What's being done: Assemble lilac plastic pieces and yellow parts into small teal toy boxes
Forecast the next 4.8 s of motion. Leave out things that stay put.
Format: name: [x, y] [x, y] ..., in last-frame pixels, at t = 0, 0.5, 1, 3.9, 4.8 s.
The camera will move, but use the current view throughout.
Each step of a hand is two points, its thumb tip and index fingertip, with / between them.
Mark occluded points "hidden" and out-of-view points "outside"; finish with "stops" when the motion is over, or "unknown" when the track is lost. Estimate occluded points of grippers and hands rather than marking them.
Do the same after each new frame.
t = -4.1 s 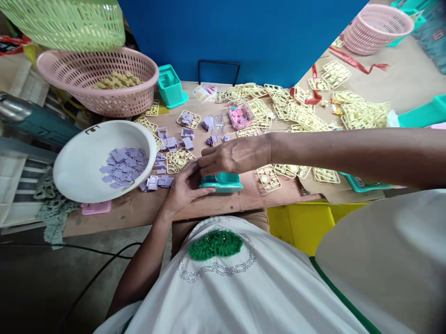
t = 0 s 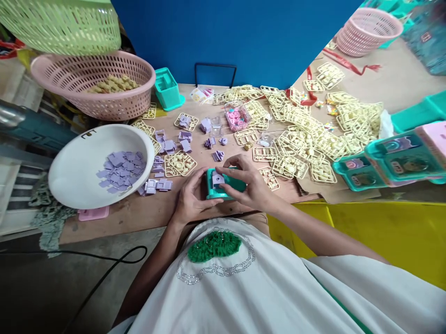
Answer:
small teal toy box: [226, 184] [226, 185] [229, 190] [232, 186] [221, 175]
lilac plastic piece: [217, 179] [219, 179] [228, 201] [230, 197] [210, 178]
left hand: [220, 201]/[207, 167] [223, 201]/[207, 169] [227, 210]/[213, 181] [230, 203]/[218, 182] [215, 186]/[209, 178]
right hand: [219, 184]/[211, 169] [220, 185]/[213, 174] [232, 207]/[225, 195] [235, 199]/[238, 165] [217, 178]/[216, 149]

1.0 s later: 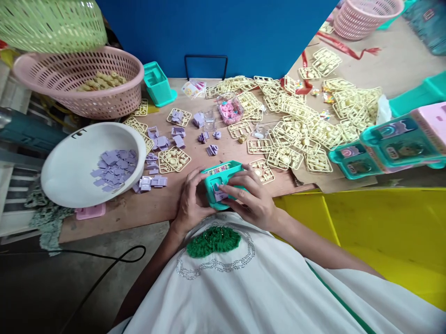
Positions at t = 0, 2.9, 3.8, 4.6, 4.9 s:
small teal toy box: [222, 184] [225, 180] [213, 169] [216, 170] [215, 176]
lilac plastic piece: [220, 194] [223, 190] [203, 172] [205, 171] [206, 180]
left hand: [222, 204]/[206, 175] [223, 196]/[211, 176] [207, 180]/[203, 172] [210, 182]/[200, 166] [202, 181]/[197, 170]
right hand: [225, 200]/[215, 188] [227, 192]/[229, 158] [209, 172]/[207, 143] [211, 174]/[213, 145] [210, 178]/[218, 145]

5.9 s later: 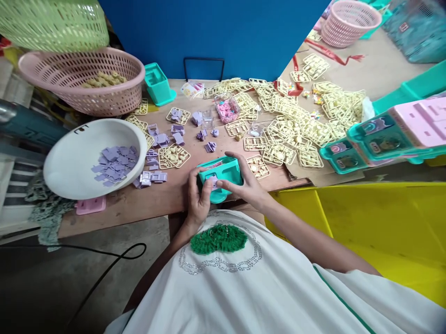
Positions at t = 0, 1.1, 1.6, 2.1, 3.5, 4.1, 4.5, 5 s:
small teal toy box: [221, 178] [214, 170] stops
lilac plastic piece: [212, 183] [205, 168] [207, 164] [212, 130] [223, 146] [219, 151] [205, 150] [206, 161]
left hand: [206, 179]/[205, 171] [215, 184]/[197, 159] [219, 183]/[201, 160] [217, 184]/[197, 156] [210, 166]/[208, 161] [205, 158]/[199, 145] [207, 153]/[200, 139] [212, 180]/[197, 151]
right hand: [215, 182]/[223, 153] [213, 172]/[212, 145] [209, 170]/[206, 161] [209, 139]/[211, 130] [220, 151]/[220, 140] [215, 156]/[212, 142] [203, 162]/[196, 142] [205, 166]/[198, 153]

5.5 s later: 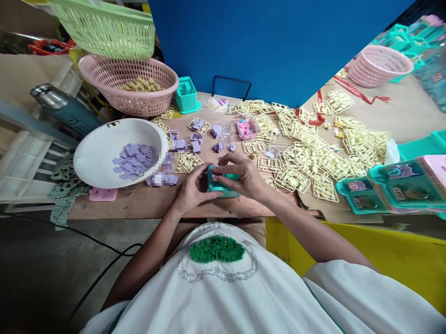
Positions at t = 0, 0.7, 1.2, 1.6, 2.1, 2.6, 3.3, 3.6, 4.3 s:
left hand: [222, 193]/[213, 164] [222, 194]/[213, 163] [221, 195]/[214, 164] [222, 195]/[218, 168] [220, 197]/[216, 173] [220, 198]/[218, 174] [220, 198]/[216, 164] [219, 198]/[216, 165] [218, 198]/[211, 166]
right hand: [213, 180]/[207, 174] [220, 179]/[211, 176] [218, 181]/[212, 187] [221, 183]/[223, 190] [217, 187]/[218, 188] unknown

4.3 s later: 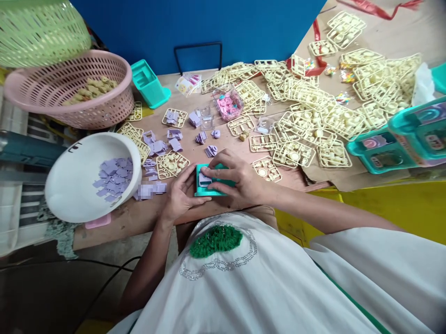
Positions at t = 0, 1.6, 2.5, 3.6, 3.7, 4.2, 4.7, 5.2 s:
small teal toy box: [215, 182] [218, 193] [221, 193] [212, 183] [212, 182] [210, 182] [211, 182] [211, 186]
lilac plastic piece: [205, 177] [215, 215] [221, 214] [208, 195] [207, 194] [205, 192] [206, 192] [210, 200]
right hand: [209, 189]/[198, 174] [223, 220]/[214, 215] [226, 221]/[236, 177] [209, 192]/[202, 152] [208, 191]/[202, 152] [206, 189]/[202, 149] [207, 190]/[203, 150] [209, 198]/[199, 155]

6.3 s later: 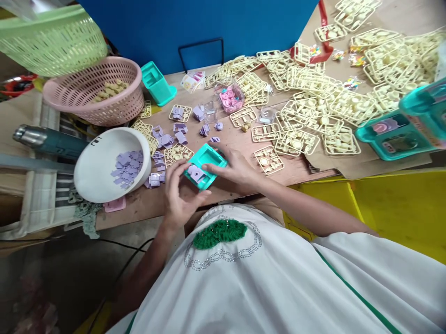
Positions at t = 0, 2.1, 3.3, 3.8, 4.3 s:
small teal toy box: [206, 166] [212, 184] [212, 178] [212, 174] [209, 173]
lilac plastic piece: [196, 173] [207, 194] [202, 178] [208, 159] [213, 146]
left hand: [205, 186]/[193, 166] [206, 199]/[195, 175] [219, 192]/[191, 166] [220, 185]/[196, 163] [199, 177]/[183, 157]
right hand: [200, 170]/[204, 143] [207, 198]/[218, 153] [208, 183]/[213, 147] [199, 174]/[206, 167] [212, 150]/[220, 147]

